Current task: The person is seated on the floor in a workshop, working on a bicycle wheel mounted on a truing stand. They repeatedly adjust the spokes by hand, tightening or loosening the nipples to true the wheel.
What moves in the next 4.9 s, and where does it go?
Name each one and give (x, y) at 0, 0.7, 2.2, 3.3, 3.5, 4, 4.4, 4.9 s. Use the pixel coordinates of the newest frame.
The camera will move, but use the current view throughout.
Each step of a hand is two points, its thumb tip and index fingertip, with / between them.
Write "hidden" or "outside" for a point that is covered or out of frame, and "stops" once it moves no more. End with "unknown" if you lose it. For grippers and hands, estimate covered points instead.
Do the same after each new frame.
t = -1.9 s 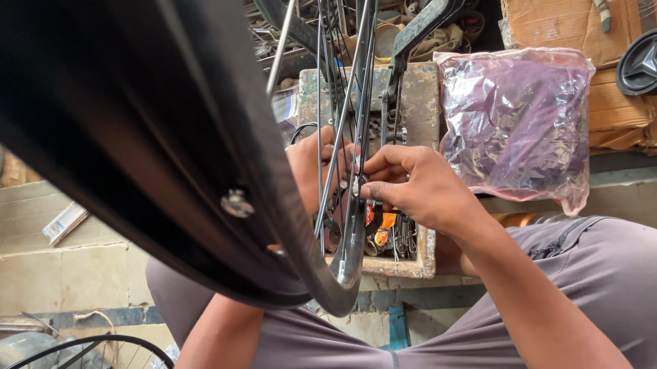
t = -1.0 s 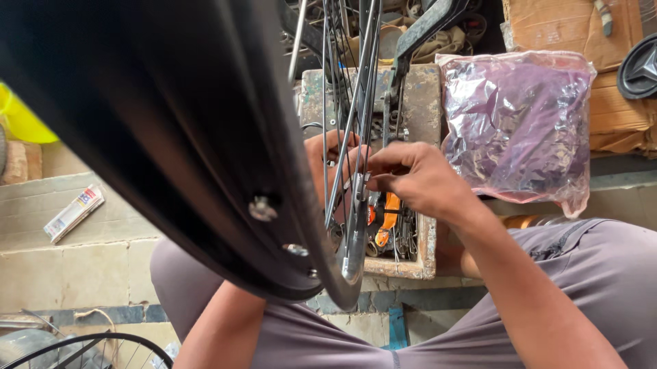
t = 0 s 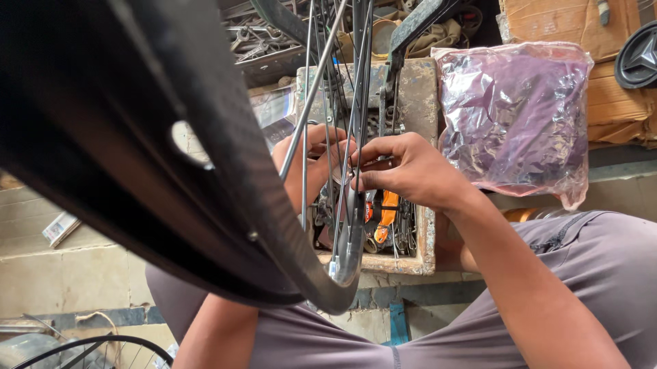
black spoked bicycle wheel: (221, 144) (230, 143) (246, 150) (264, 153) (251, 153) (254, 153) (239, 150) (237, 151)
small round metal spoke wrench: (355, 176) (355, 174) (358, 175) hidden hidden hidden (362, 168) (390, 158)
left hand: (347, 151)/(343, 141) (343, 161)/(340, 151) (330, 167)/(329, 159) (324, 185)/(325, 177) (338, 165)/(337, 159) (334, 174)/(335, 168) (345, 155)/(346, 151) (345, 139)/(348, 130)
right hand: (362, 179)/(353, 165) (363, 177)/(356, 162) (365, 169)/(359, 157) (382, 179)/(375, 166) (376, 179)/(363, 165) (365, 187)/(362, 169) (364, 173)/(355, 157) (387, 155)/(380, 144)

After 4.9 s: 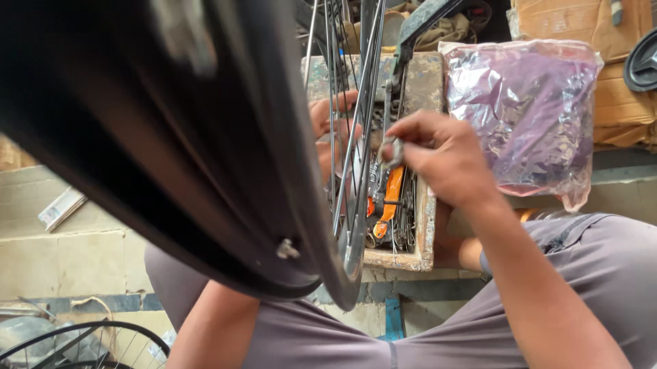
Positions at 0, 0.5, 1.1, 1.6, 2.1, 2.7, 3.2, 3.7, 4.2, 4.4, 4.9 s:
black spoked bicycle wheel: (236, 138) (303, 137) (264, 137) (250, 144) (245, 135) (236, 139) (239, 144) (240, 142) (240, 143) (240, 144) (235, 144)
small round metal spoke wrench: (392, 152) hidden hidden (360, 186) (360, 185) (347, 192) (352, 181) (348, 180) (349, 179) (346, 179) (348, 188)
left hand: (347, 130)/(351, 122) (328, 174)/(332, 161) (329, 190)/(331, 175) (369, 161)/(366, 153) (361, 166)/(351, 140) (344, 138)/(344, 105) (343, 140)/(346, 124) (343, 138)/(341, 151) (344, 137)/(346, 149) (340, 140)/(340, 150) (343, 144)/(343, 146)
right hand: (390, 148)/(383, 137) (391, 170)/(383, 162) (377, 196)/(369, 186) (365, 198)/(360, 180) (371, 196)/(355, 172) (358, 194)/(342, 181) (363, 183)/(354, 168) (349, 192)/(352, 171) (348, 191)/(344, 168) (340, 191)/(340, 167) (365, 194)/(342, 175)

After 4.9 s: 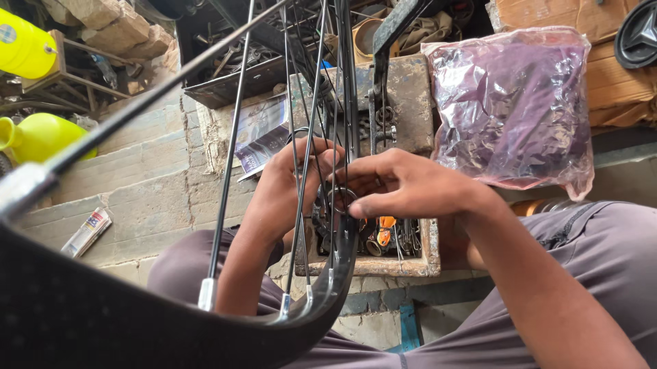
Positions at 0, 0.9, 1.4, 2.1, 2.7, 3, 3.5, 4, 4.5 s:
small round metal spoke wrench: (344, 200) (348, 184) (346, 187) (359, 172) (345, 178) (345, 180) (345, 179) (341, 183) (365, 187)
left hand: (333, 156)/(334, 158) (345, 163)/(331, 128) (349, 158)/(332, 152) (332, 142)/(327, 128) (337, 150)/(341, 143) (336, 153)/(339, 154) (338, 150)/(337, 154) (321, 129)/(335, 129) (341, 143)/(344, 127)
right hand: (360, 203)/(337, 187) (360, 187)/(353, 174) (352, 193)/(352, 172) (372, 173)/(351, 163) (354, 175)/(343, 162) (352, 182)/(351, 171) (356, 182)/(339, 170) (352, 194)/(329, 185) (373, 187)/(362, 168)

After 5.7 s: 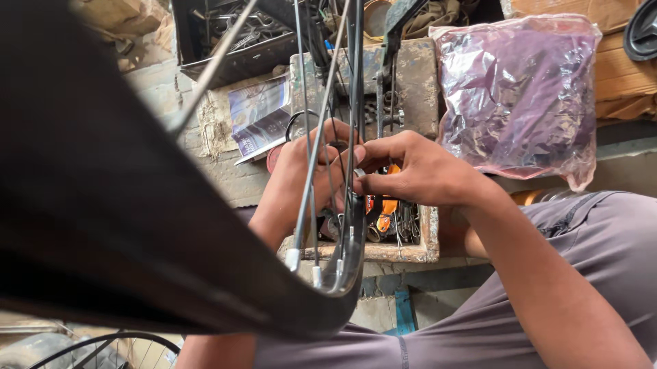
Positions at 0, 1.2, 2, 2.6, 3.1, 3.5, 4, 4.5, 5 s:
black spoked bicycle wheel: (210, 164) (201, 140) (227, 160) (227, 161) (223, 162) (223, 156) (210, 157) (207, 148) (223, 142)
small round metal spoke wrench: (357, 178) (352, 161) (349, 173) (349, 175) (353, 175) (363, 167) (356, 170) stops
left hand: (361, 150)/(355, 148) (338, 135)/(342, 125) (343, 146)/(340, 154) (344, 147)/(341, 146) (345, 147)/(338, 149) (332, 119)/(334, 104) (354, 145)/(348, 123) (354, 141)/(348, 143) (344, 138)/(341, 133)
right hand: (361, 191)/(348, 177) (360, 164)/(357, 153) (346, 183)/(351, 166) (353, 183)/(344, 163) (353, 178)/(336, 163) (373, 157)/(357, 148) (370, 174)/(357, 157) (365, 176)/(356, 156) (352, 185)/(343, 167)

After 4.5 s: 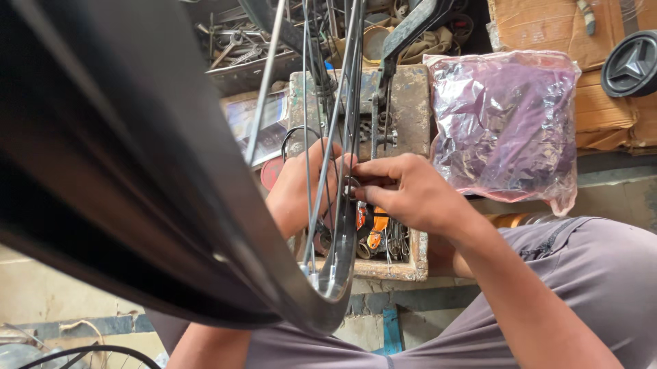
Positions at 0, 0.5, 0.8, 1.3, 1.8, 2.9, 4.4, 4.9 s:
black spoked bicycle wheel: (205, 159) (221, 154) (226, 147) (219, 161) (237, 144) (231, 126) (233, 176) (228, 167)
small round metal spoke wrench: (350, 187) (351, 189) (352, 195) hidden hidden (398, 142) (353, 185) (356, 179)
left hand: (349, 159)/(343, 161) (340, 156)/(337, 151) (337, 143)/(335, 133) (342, 161)/(341, 151) (352, 156)/(348, 148) (346, 165)/(342, 165) (342, 164)/(349, 153) (343, 167)/(345, 157)
right hand: (358, 193)/(351, 173) (346, 202)/(337, 183) (358, 201)/(356, 190) (403, 174)/(396, 168) (306, 180)/(301, 164) (412, 148)/(404, 137) (360, 198)/(357, 183) (368, 178)/(351, 166)

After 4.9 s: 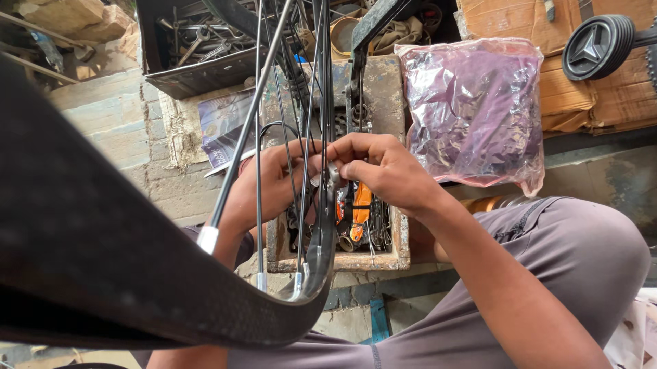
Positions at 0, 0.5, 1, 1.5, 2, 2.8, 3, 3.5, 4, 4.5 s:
small round metal spoke wrench: (334, 173) (327, 171) (325, 189) (324, 183) (322, 186) (328, 178) (344, 157) (327, 177) stops
left hand: (319, 162)/(321, 152) (321, 154)/(325, 138) (321, 157)/(330, 159) (319, 163)/(321, 158) (318, 161)/(318, 159) (305, 133)/(315, 127) (317, 132)/(321, 113) (333, 157)/(338, 152) (332, 161)/(326, 161) (322, 161)/(320, 164)
right hand: (345, 171)/(328, 160) (333, 179)/(320, 158) (328, 195)/(331, 180) (331, 194)/(314, 165) (327, 202)/(315, 164) (324, 188)/(328, 179) (347, 165)/(346, 156) (328, 185)/(338, 185) (334, 191)/(324, 168) (336, 180)/(324, 165)

